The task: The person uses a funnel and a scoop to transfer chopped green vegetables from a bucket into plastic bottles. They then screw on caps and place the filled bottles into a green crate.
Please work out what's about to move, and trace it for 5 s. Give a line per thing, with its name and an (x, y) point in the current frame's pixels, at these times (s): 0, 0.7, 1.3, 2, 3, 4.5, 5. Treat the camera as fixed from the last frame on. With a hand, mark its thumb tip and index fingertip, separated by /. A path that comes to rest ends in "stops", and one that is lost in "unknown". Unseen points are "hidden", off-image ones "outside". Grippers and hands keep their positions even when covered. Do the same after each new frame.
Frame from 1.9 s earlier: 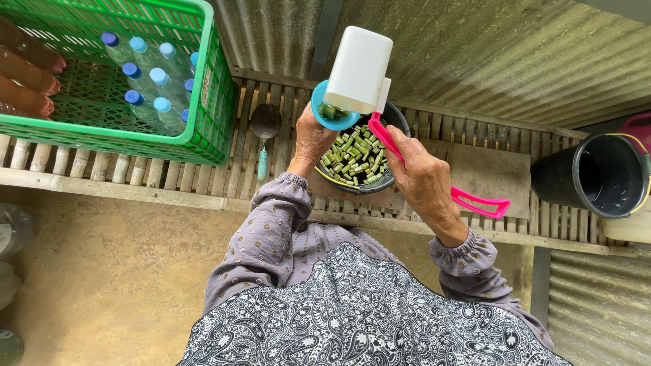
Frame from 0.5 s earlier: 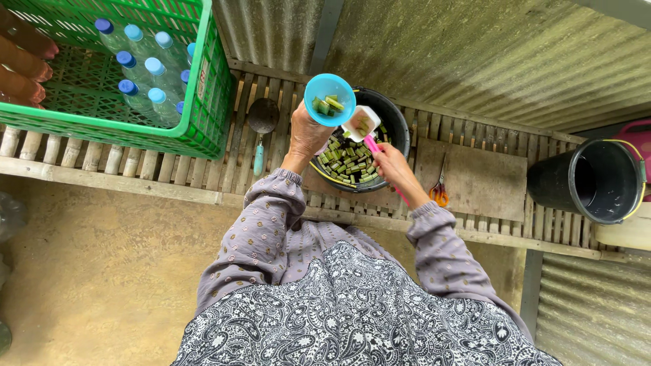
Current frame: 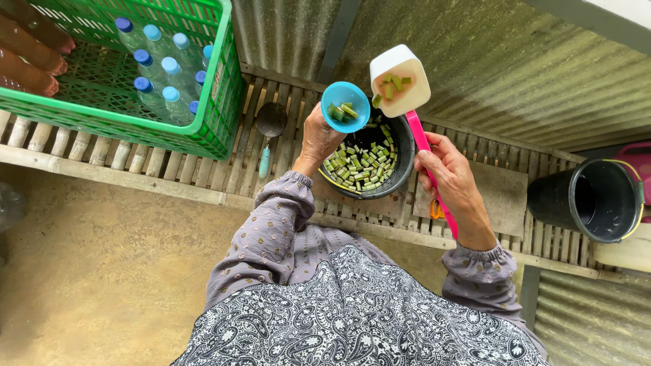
white scoop with pink handle: (400, 82) (357, 71) (364, 75) (365, 76) (362, 75) (366, 76) (370, 74)
right hand: (422, 152)/(417, 138) (385, 149)/(387, 127) (388, 152)/(393, 129) (389, 155)/(393, 132) (388, 154)/(391, 132) (388, 156)/(394, 133) (391, 156)/(396, 133)

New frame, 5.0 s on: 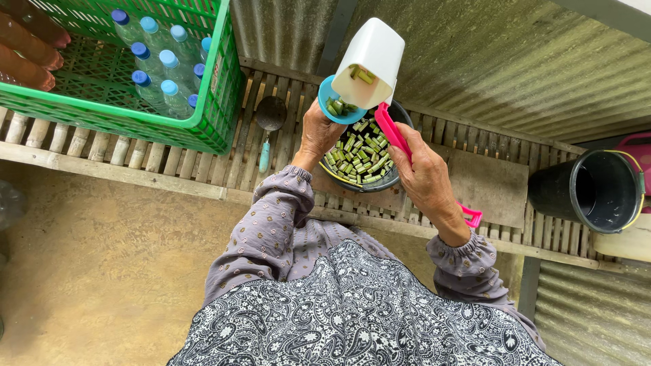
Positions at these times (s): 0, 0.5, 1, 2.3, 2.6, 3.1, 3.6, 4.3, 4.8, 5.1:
white scoop with pink handle: (369, 65) (366, 68) (365, 67) (370, 64) (366, 68) (374, 64) (371, 66) (368, 68) (398, 90) (360, 123)
right hand: (391, 149)/(396, 125) (387, 151)/(394, 126) (388, 151)/(395, 126) (391, 150)/(397, 126) (388, 151)/(396, 127) (392, 151)/(400, 125) (390, 151)/(399, 126) (390, 152)/(395, 128) (404, 148)/(406, 136) (371, 152)/(372, 149)

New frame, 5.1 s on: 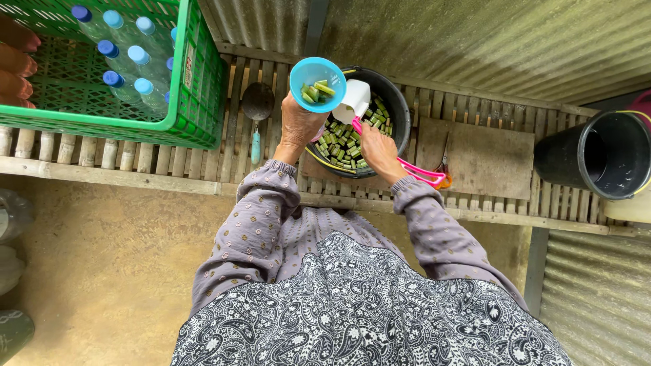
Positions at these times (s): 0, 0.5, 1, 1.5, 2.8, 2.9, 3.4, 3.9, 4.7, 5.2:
white scoop with pink handle: (352, 102) (359, 99) (382, 47) (350, 43) stops
right hand: (366, 132)/(366, 128) (377, 135)/(374, 129) (411, 130)/(408, 109) (382, 131)/(384, 104) stops

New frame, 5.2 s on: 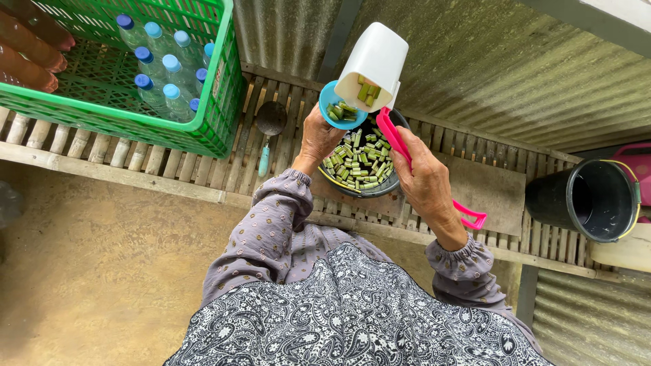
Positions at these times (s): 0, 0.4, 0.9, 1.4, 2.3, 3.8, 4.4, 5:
white scoop with pink handle: (372, 69) (374, 68) (372, 68) (374, 69) (376, 66) (360, 133) (399, 96) (370, 72)
right hand: (392, 151)/(400, 127) (394, 151)/(400, 127) (391, 152)/(399, 127) (391, 151)/(398, 128) (394, 150)/(402, 126) (369, 166)/(372, 163) (422, 162)/(417, 150) (398, 159)/(402, 136)

